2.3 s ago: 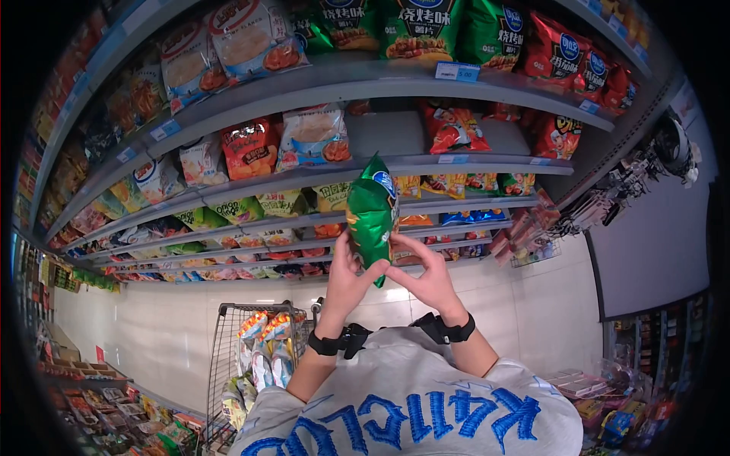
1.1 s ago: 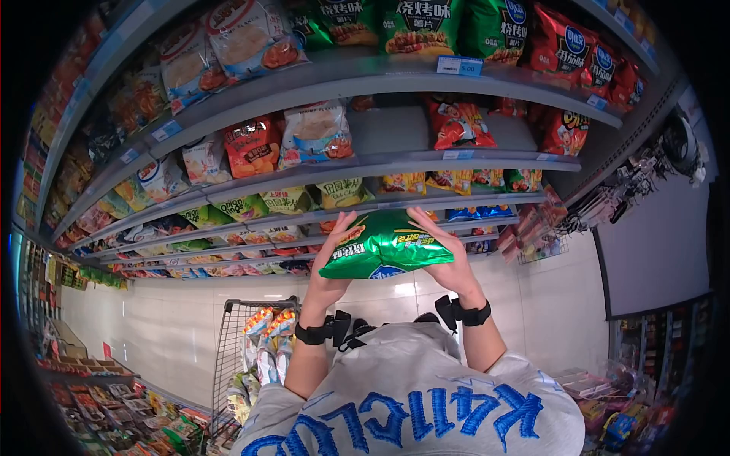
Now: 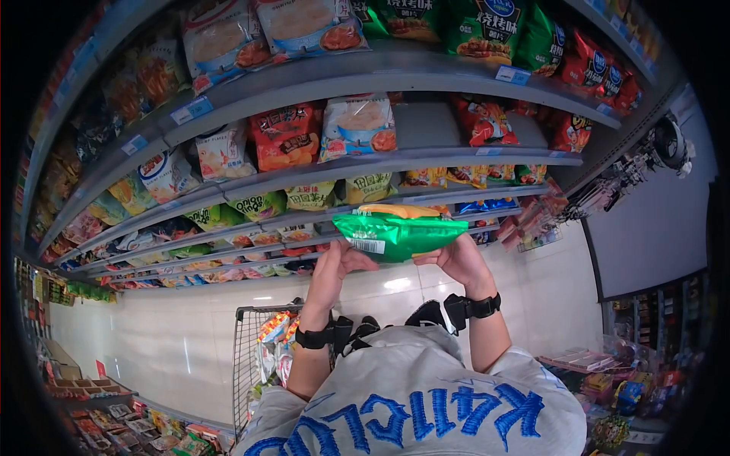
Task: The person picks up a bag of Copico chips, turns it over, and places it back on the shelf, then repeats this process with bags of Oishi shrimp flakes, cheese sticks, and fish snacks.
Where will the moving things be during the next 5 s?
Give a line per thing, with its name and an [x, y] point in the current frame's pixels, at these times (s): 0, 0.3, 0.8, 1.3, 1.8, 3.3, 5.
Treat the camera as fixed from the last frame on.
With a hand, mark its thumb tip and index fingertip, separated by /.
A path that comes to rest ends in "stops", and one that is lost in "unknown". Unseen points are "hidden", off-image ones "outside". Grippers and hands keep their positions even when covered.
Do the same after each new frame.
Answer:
green Copico chips bag: [398, 233] [398, 230] [421, 180] [424, 44] [405, 4] hidden [411, 29]
left hand: [331, 239]/[366, 240] [339, 230]/[372, 235] [405, 209]/[382, 177] [394, 70]/[380, 44] [386, 13]/outside [573, 278]/[498, 239] outside
right hand: [452, 215]/[421, 224] [454, 202]/[421, 205] [446, 206]/[450, 160] [468, 68]/[476, 37] [438, 29]/[459, 0] unknown

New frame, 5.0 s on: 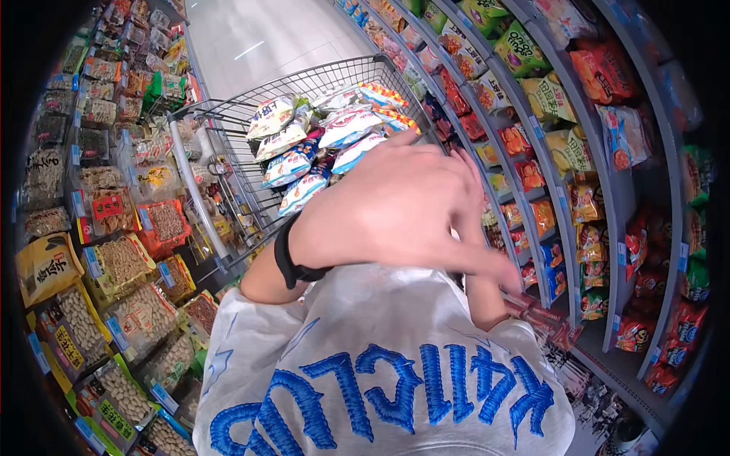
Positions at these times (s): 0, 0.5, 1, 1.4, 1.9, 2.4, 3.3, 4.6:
white Oishi shrimp flakes bag: [349, 128] [349, 128] [348, 119] [354, 96] [383, 106] [470, 157] [579, 201] [587, 135]
left hand: [478, 285]/[430, 223] [332, 167]/[319, 161] [334, 142]/[320, 135] [332, 110]/[324, 104] [367, 140]/[353, 99] [450, 153]/[449, 134] [563, 197]/[560, 161] [572, 116]/[573, 115]

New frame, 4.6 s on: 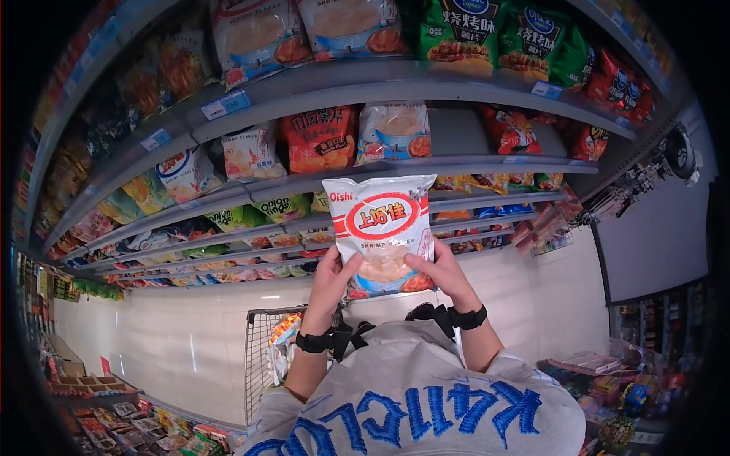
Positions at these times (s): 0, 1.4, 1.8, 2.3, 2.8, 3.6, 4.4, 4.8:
white Oishi shrimp flakes bag: [382, 235] [353, 269] [372, 276] [361, 273] [355, 273] [390, 265] [312, 271] [334, 265]
left hand: [359, 256]/[357, 241] [316, 291]/[307, 268] [297, 284]/[320, 269] [290, 283]/[318, 265] [313, 294]/[314, 272] [347, 345]/[351, 283] [286, 282]/[307, 263] [306, 278]/[309, 260]
right hand: [408, 258]/[407, 239] [391, 299]/[405, 259] [438, 271]/[409, 263] [437, 266]/[397, 268] [415, 290]/[406, 257] [426, 277]/[397, 264] [349, 369]/[341, 348] [351, 316]/[379, 262]

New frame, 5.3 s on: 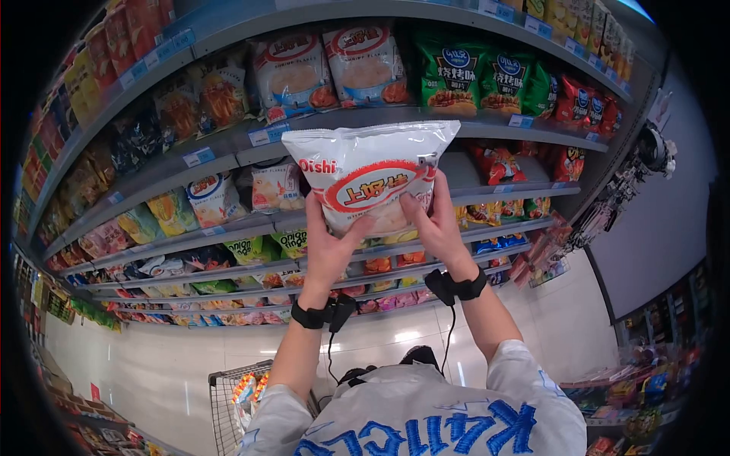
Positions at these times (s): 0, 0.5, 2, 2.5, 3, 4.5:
white Oishi shrimp flakes bag: [372, 177] [376, 73] [375, 67] stops
white Oishi shrimp flakes bag: hidden hidden hidden [284, 429] [284, 429] [259, 418]
left hand: [370, 219]/[333, 183] [368, 103]/[333, 79] [386, 141]/[342, 115] [363, 326]/[332, 322] [298, 425]/[274, 422] [267, 435]/[254, 437]
right hand: [405, 198]/[414, 168] [407, 90]/[411, 71] [431, 189]/[440, 155] [403, 318]/[393, 300] [335, 411]/[318, 398] [244, 401]/[239, 399]

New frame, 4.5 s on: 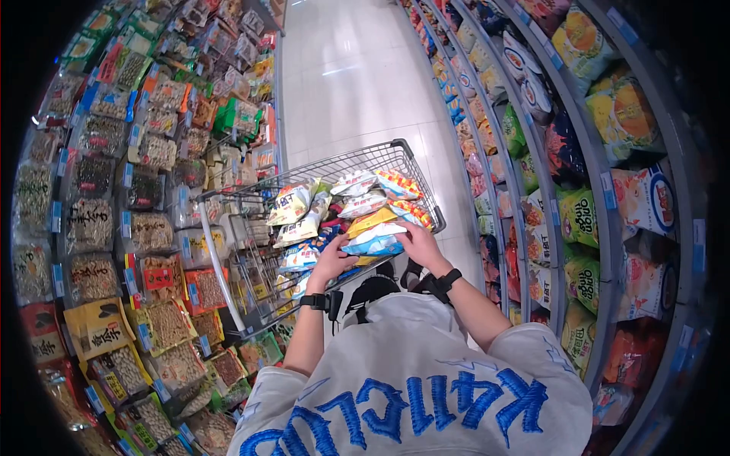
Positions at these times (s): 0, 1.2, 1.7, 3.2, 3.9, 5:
white Oishi shrimp flakes bag: [375, 239] [504, 309] [540, 361] [572, 353] [572, 349] [565, 353]
left hand: [358, 260]/[348, 236] [472, 331]/[497, 299] [521, 384]/[539, 361] [570, 359]/[587, 337] [580, 352]/[588, 336] [563, 356]/[578, 344]
right hand: [399, 235]/[399, 224] [486, 360]/[508, 342] [523, 399]/[547, 379] [561, 387]/[575, 380] [564, 382]/[572, 372] [545, 390]/[564, 383]

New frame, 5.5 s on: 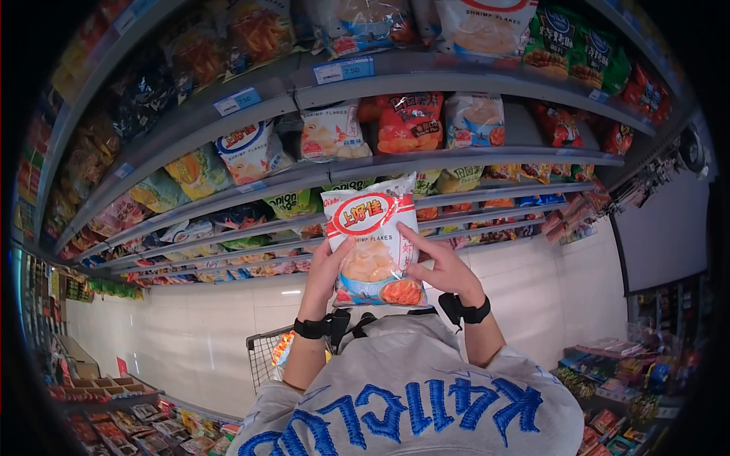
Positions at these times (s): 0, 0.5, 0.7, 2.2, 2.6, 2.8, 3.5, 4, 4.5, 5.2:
white Oishi shrimp flakes bag: [374, 242] [394, 239] [402, 227] [391, 119] [373, 10] [367, 11] outside [361, 6] stops
left hand: [349, 239]/[355, 233] [332, 231]/[344, 217] [329, 232]/[353, 227] [344, 164]/[323, 135] [335, 46]/[298, 18] [338, 44]/[295, 23] [341, 3]/outside [349, 62]/[311, 29] [345, 304]/[327, 295] [364, 432]/[360, 432]
right hand: [410, 267]/[405, 220] [450, 214]/[417, 215] [458, 213]/[418, 222] [428, 157]/[458, 103] [420, 39]/[448, 11] [412, 37]/[428, 10] [393, 8]/outside [401, 135]/[422, 88] [396, 272]/[403, 232] [344, 387]/[325, 374]

